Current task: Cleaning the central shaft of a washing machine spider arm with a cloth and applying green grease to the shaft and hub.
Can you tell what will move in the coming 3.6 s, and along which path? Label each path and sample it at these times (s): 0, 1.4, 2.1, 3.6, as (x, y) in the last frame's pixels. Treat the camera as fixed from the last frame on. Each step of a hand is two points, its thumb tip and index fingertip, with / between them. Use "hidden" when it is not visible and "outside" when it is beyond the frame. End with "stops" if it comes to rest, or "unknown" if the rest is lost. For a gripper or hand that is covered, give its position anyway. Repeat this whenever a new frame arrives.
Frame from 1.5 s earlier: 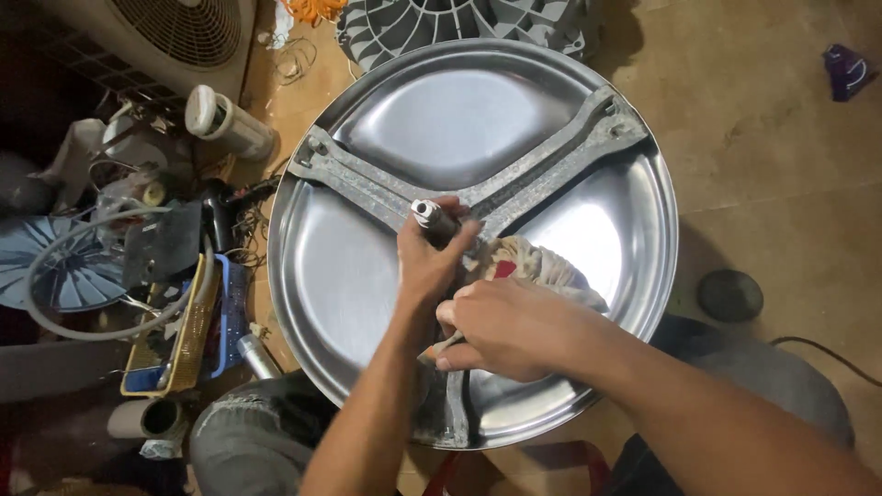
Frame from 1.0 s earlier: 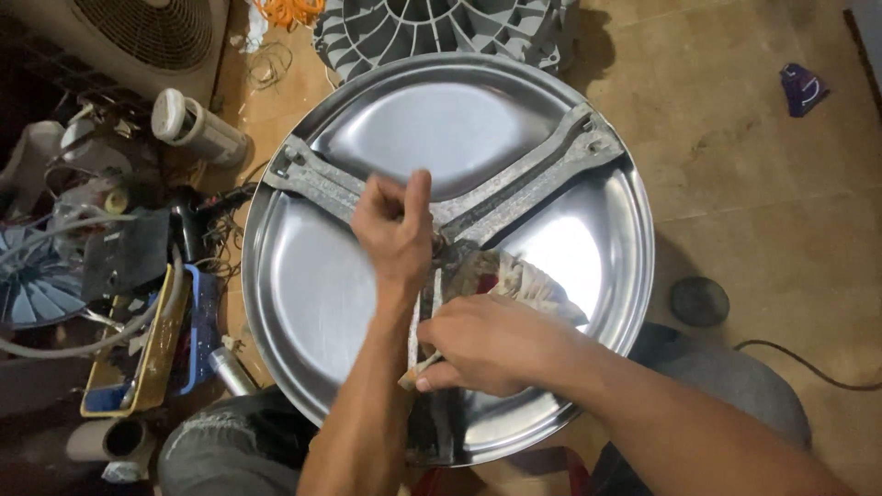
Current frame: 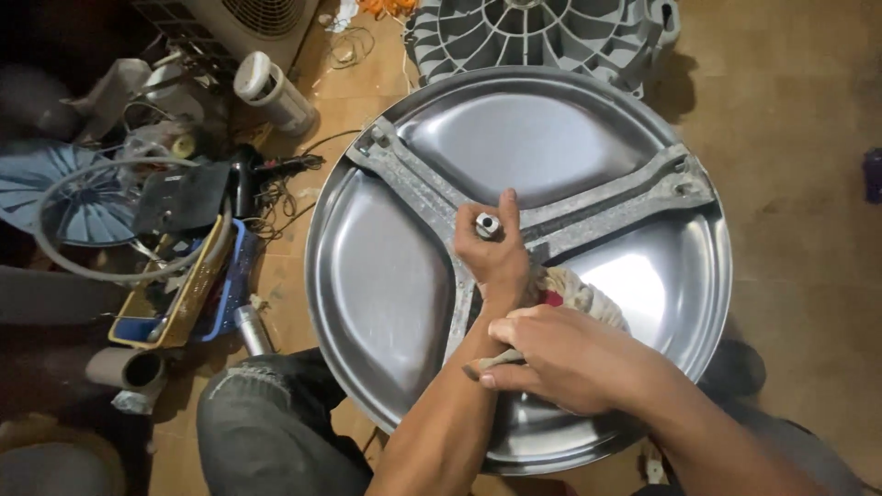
beige cloth with red patch: (572, 298) (574, 298) (580, 293) (595, 297)
left hand: (509, 196)/(499, 224) (489, 151)/(483, 115) (511, 215)/(500, 221) (361, 114)/(451, 134)
right hand: (487, 378)/(520, 365) (494, 377)/(517, 358) (482, 376)/(502, 361) (499, 375)/(521, 363)

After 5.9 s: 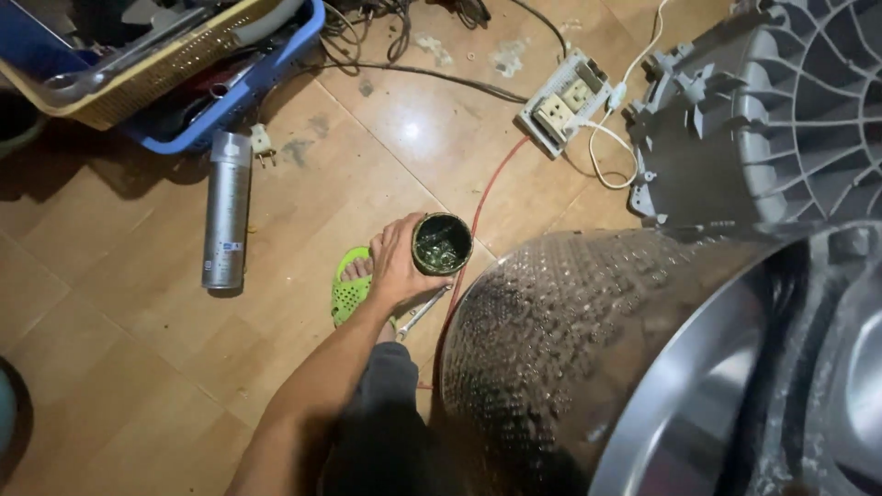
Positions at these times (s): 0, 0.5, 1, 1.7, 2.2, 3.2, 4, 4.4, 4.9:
open jar of green grease: (441, 245) (634, 400) hidden hidden hidden outside outside outside outside
left hand: (452, 286)/(424, 214) outside/(587, 220) unknown

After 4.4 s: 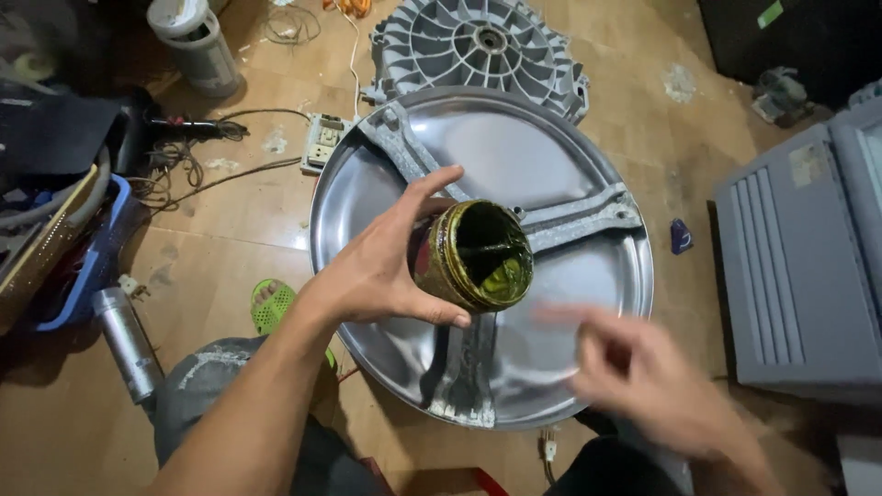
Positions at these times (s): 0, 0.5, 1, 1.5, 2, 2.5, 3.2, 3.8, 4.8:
open jar of green grease: (473, 256) (440, 205) (451, 205) (453, 207) (450, 187) (450, 187) (445, 190) (452, 195) (446, 198)
left hand: (461, 326)/(457, 167) (459, 260)/(397, 126) (465, 261)/(413, 128) (461, 257)/(429, 137) (451, 228)/(431, 125) (453, 227)/(429, 126) (446, 230)/(425, 128) (452, 241)/(434, 131) (446, 249)/(425, 135)
right hand: (582, 350)/(558, 288) (607, 273)/(542, 233) (483, 269)/(518, 230) (472, 279)/(503, 268) (515, 270)/(542, 240) (483, 270)/(518, 231) (515, 266)/(531, 240) (458, 281)/(516, 253) (443, 279)/(513, 260)

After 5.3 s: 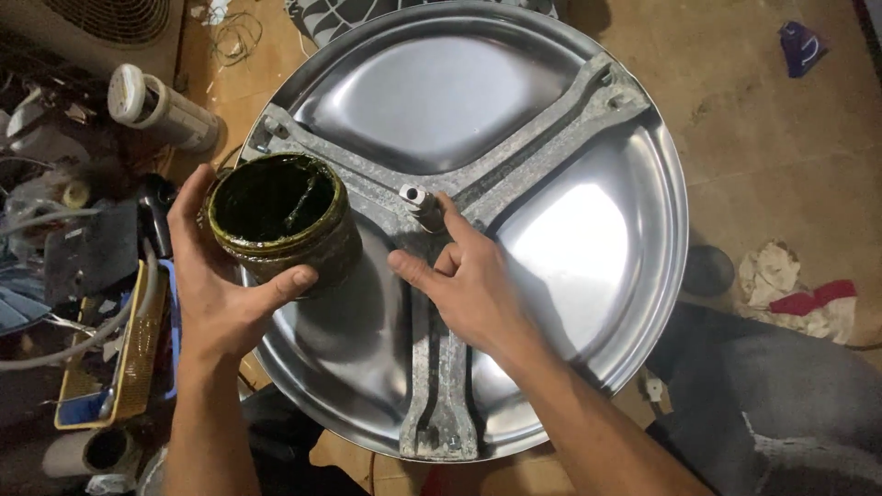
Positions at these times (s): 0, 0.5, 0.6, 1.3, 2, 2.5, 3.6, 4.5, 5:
open jar of green grease: (283, 220) (281, 247) (270, 257) (323, 437) (356, 454) (361, 441) (307, 327) (275, 290) (198, 266)
left hand: (315, 278)/(210, 170) (332, 324)/(175, 185) (323, 333)/(173, 193) outside/(310, 305) outside/(350, 340) outside/(348, 347) (349, 389)/(234, 256) (339, 346)/(172, 232) (284, 310)/(82, 238)
right hand: (397, 260)/(444, 197) (405, 267)/(428, 220) (414, 270)/(436, 236) (559, 471)/(451, 396) outside/(496, 434) outside/(500, 484) outside/(444, 356) (530, 320)/(371, 307) (489, 239)/(439, 213)

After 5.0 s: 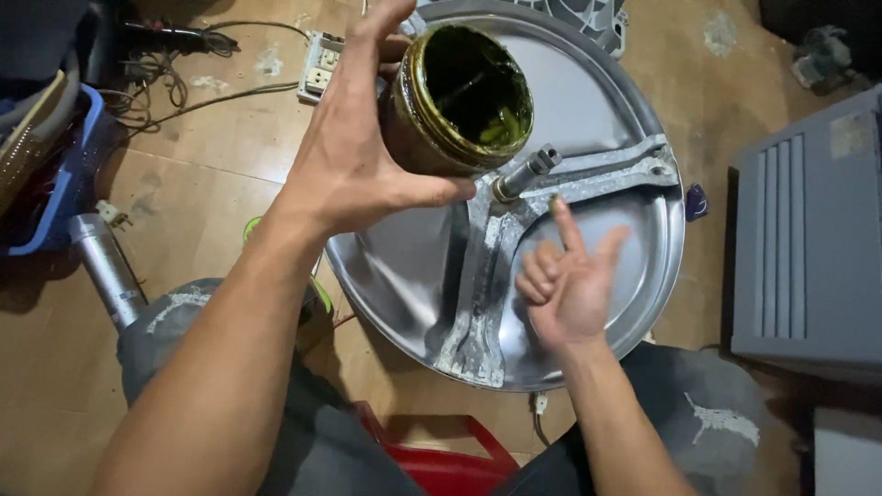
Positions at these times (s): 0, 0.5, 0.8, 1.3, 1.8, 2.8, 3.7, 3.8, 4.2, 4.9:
open jar of green grease: (456, 105) (457, 110) (451, 88) (451, 86) (456, 89) (457, 92) (465, 89) (467, 88) (470, 93) (525, 200)
left hand: (461, 190)/(414, 6) (463, 194)/(412, 14) (470, 146)/outside (473, 142)/outside (476, 152)/outside (476, 161)/outside (480, 167)/outside (482, 166)/outside (483, 174)/outside (508, 271)/(513, 95)
right hand: (607, 237)/(554, 196) (549, 228)/(524, 175) (553, 230)/(516, 179) (528, 243)/(512, 179) (535, 237)/(512, 187) (560, 205)/(522, 168) (543, 215)/(523, 163) (542, 219)/(519, 164) (517, 230)/(504, 172) (624, 344)/(634, 233)

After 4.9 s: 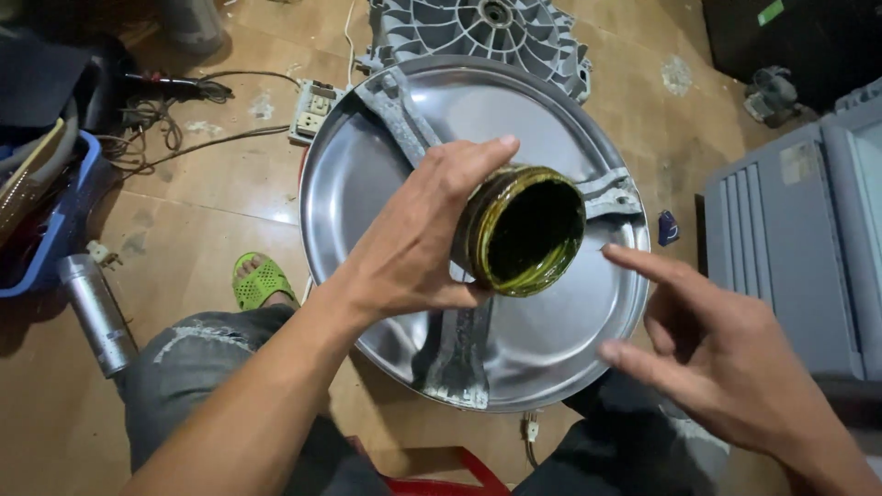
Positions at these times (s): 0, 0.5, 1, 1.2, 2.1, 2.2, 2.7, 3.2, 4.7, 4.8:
open jar of green grease: (520, 230) (521, 252) (509, 259) (514, 256) (514, 229) (523, 224) (526, 211) (519, 209) hidden hidden
left hand: (505, 292)/(509, 149) (476, 319)/(529, 177) (458, 324)/(538, 183) (461, 321)/(538, 180) (503, 265)/(541, 176) (529, 255)/(547, 174) (501, 261)/(525, 147) (502, 265)/(521, 137) unknown
right hand: (608, 352)/(609, 255) (516, 383)/(540, 260) (509, 353)/(551, 307) (508, 368)/(543, 303) (537, 386)/(497, 285) (598, 344)/(493, 280) (811, 342)/(594, 260) (598, 318)/(591, 218) (642, 221)/(541, 210) (632, 212)/(533, 207)

